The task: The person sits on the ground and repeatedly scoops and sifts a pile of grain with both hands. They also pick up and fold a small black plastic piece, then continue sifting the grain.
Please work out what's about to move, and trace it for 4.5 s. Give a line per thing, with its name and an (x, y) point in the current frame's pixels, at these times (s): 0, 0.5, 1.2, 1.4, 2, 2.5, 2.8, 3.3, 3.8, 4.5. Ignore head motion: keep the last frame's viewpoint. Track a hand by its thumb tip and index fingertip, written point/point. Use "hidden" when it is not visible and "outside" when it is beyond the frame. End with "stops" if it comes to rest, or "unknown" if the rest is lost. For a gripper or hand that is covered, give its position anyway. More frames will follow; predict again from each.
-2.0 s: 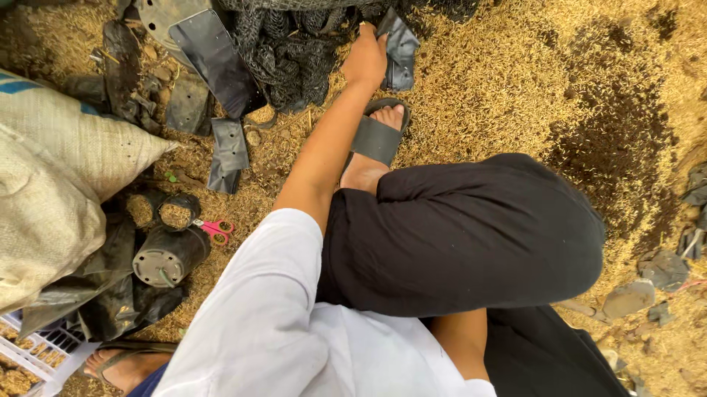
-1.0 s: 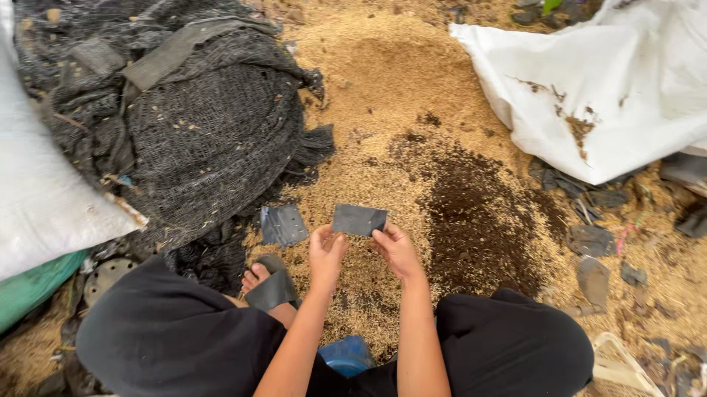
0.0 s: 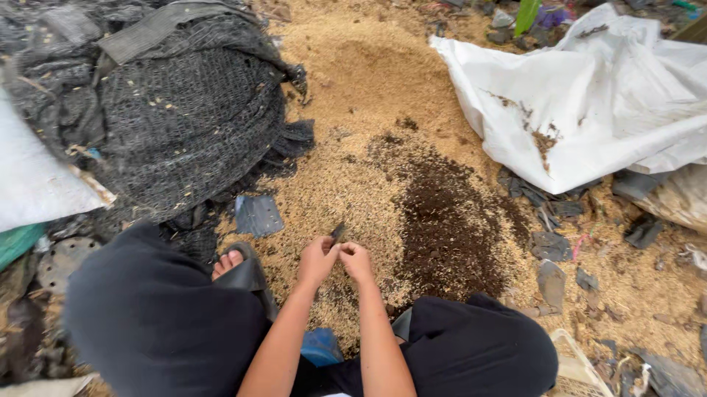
small black plastic planting bag: (336, 235) (345, 239) (329, 212) (345, 173) (341, 183) (354, 178) (353, 199) (351, 204) (356, 211) (362, 206)
left hand: (337, 245)/(331, 239) (334, 240)/(329, 234) (325, 213)/(322, 210) (348, 192)/(343, 189) (334, 196)/(329, 182) (333, 196)/(331, 190) (333, 193)/(334, 185) (329, 202)/(331, 188) (343, 196)/(335, 200) (365, 208)/(342, 186)
right hand: (336, 250)/(335, 248) (337, 250)/(338, 254) (339, 216)/(339, 215) (363, 192)/(367, 191) (346, 198)/(352, 196) (366, 200)/(378, 194) (367, 202)/(375, 200) (370, 202)/(375, 200) (369, 204)/(372, 203) (364, 203)/(374, 204)

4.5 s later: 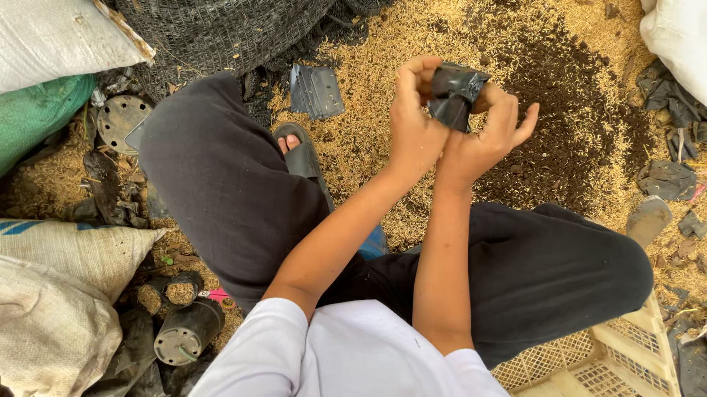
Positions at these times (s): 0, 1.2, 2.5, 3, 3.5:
small black plastic planting bag: (456, 95) (450, 91) (461, 90) (464, 98) (467, 108)
left hand: (460, 99)/(437, 60) (439, 82)/(448, 66) unknown
right hand: (460, 90)/(475, 94) (463, 82)/(463, 76) (481, 110)/(491, 103) (496, 106)/(499, 102) (504, 110)/(500, 106)

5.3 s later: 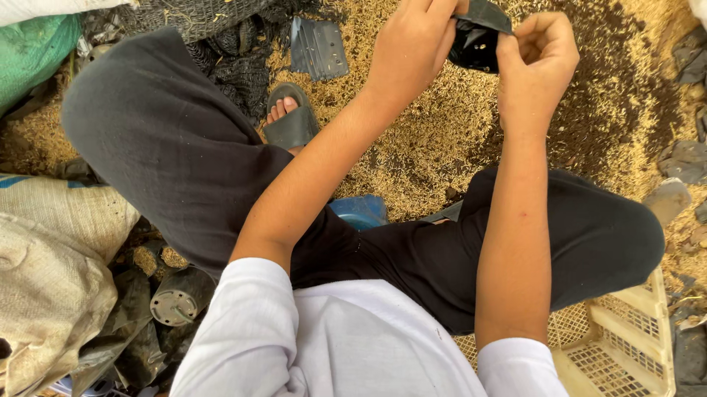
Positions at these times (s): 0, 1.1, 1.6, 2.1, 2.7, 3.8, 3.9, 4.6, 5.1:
small black plastic planting bag: (478, 36) (407, 51) (409, 59) (413, 79) (420, 98) (415, 92) (415, 92) (421, 98) (407, 105)
left hand: (452, 18)/(456, 7) (385, 54)/(402, 28) (391, 61)/(395, 42) (388, 93)/(407, 63) (411, 112)/(415, 79) (358, 65)/(337, 50) (373, 75)/(365, 65) (428, 78)/(421, 69) (415, 90)/(420, 86)
right hand: (506, 35)/(514, 38) (437, 86)/(471, 55) (399, 138)/(403, 94) (446, 77)/(465, 65) (432, 96)/(431, 86) (446, 96)/(450, 87) (439, 87)/(442, 77) (429, 110)/(455, 84) (392, 125)/(418, 88)

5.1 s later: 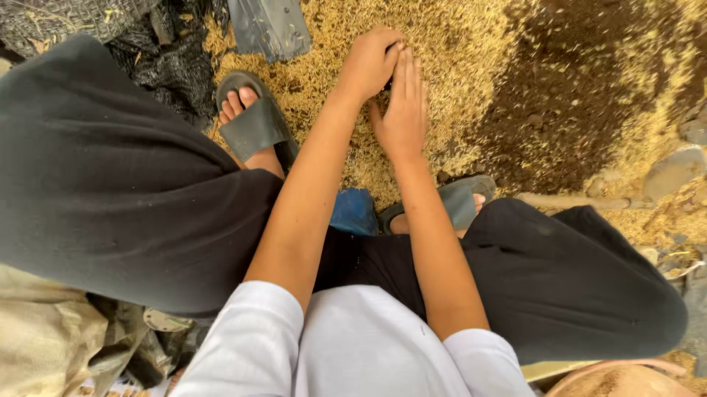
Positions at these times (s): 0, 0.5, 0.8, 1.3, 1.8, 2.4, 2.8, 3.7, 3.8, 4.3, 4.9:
small black plastic planting bag: (391, 66) (373, 74) (388, 70) (370, 63) (364, 62) (355, 51) (364, 59) (303, 26) (300, 31) (321, 45) (332, 47)
left hand: (401, 44)/(406, 38) (469, 46)/(482, 35) (396, 50)/(370, 52) (381, 47)/(356, 40) (381, 54)/(386, 41) (373, 43)/(369, 20) (380, 66)/(386, 29) outside (285, 1)/outside (309, 7)/outside (320, 19)/(321, 6)
right hand: (374, 96)/(403, 51) (357, 106)/(371, 68) (404, 66)/(405, 51) (395, 100)/(420, 73) (487, 114)/(527, 108) (463, 121)/(493, 111) (476, 110)/(482, 105) (407, 23)/(405, 19) (402, 21)/(400, 11) (451, 35)/(446, 6) (389, 104)/(362, 81)

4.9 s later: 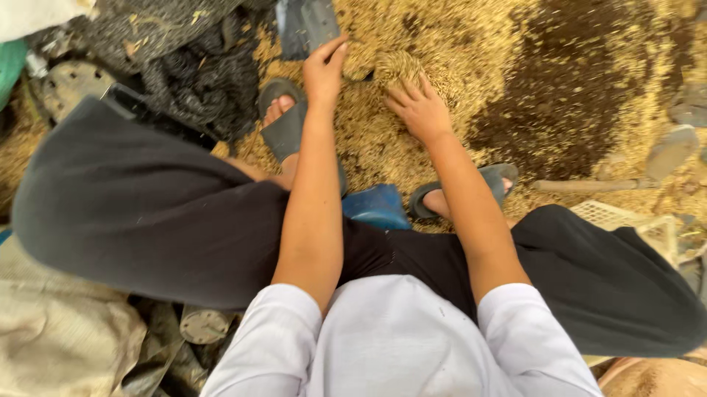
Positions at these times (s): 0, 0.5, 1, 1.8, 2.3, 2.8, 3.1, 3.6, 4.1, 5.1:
small black plastic planting bag: (356, 61) (363, 68) (397, 85) (353, 83) (370, 86) (375, 88) (374, 76) (398, 80) (407, 82) (406, 86)
left hand: (346, 36)/(346, 26) (367, 57)/(351, 37) (389, 66)/(396, 52) (329, 58)/(335, 45) (343, 67)/(339, 63) (369, 69)/(365, 63) (382, 66)/(371, 54) (396, 65)/(394, 58) (404, 75)/(401, 75) (402, 88)/(394, 92)
right hand: (404, 112)/(379, 93) (383, 119)/(393, 72) (422, 94)/(428, 84) (386, 92)/(385, 78) (385, 109)/(385, 103) (674, 12)/outside (448, 46)/(461, 17) (393, 131)/(400, 78) (407, 116)/(403, 81) (408, 121)/(397, 90)

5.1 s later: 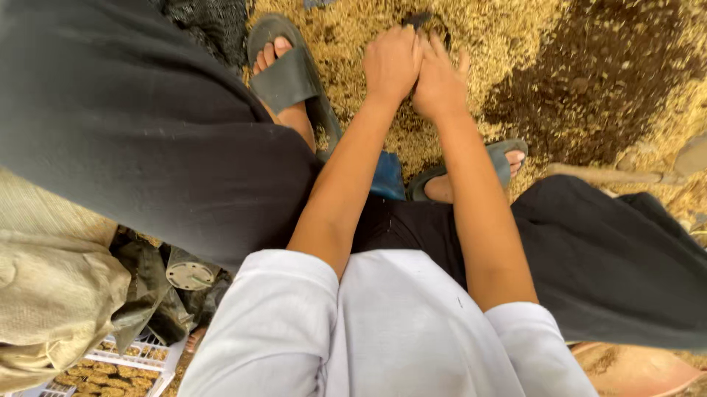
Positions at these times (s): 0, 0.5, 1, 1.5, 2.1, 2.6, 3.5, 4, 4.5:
small black plastic planting bag: (425, 33) (416, 40) (408, 46) (404, 57) (411, 61) (425, 49) (425, 29) (438, 44) (429, 38)
right hand: (421, 77)/(413, 36) (437, 82)/(450, 50) (435, 70)/(463, 18) (414, 68)/(428, 39) (428, 73)/(430, 39) (451, 48)/(442, 15) (434, 80)/(422, 30) (438, 72)/(435, 44) (448, 77)/(431, 45)

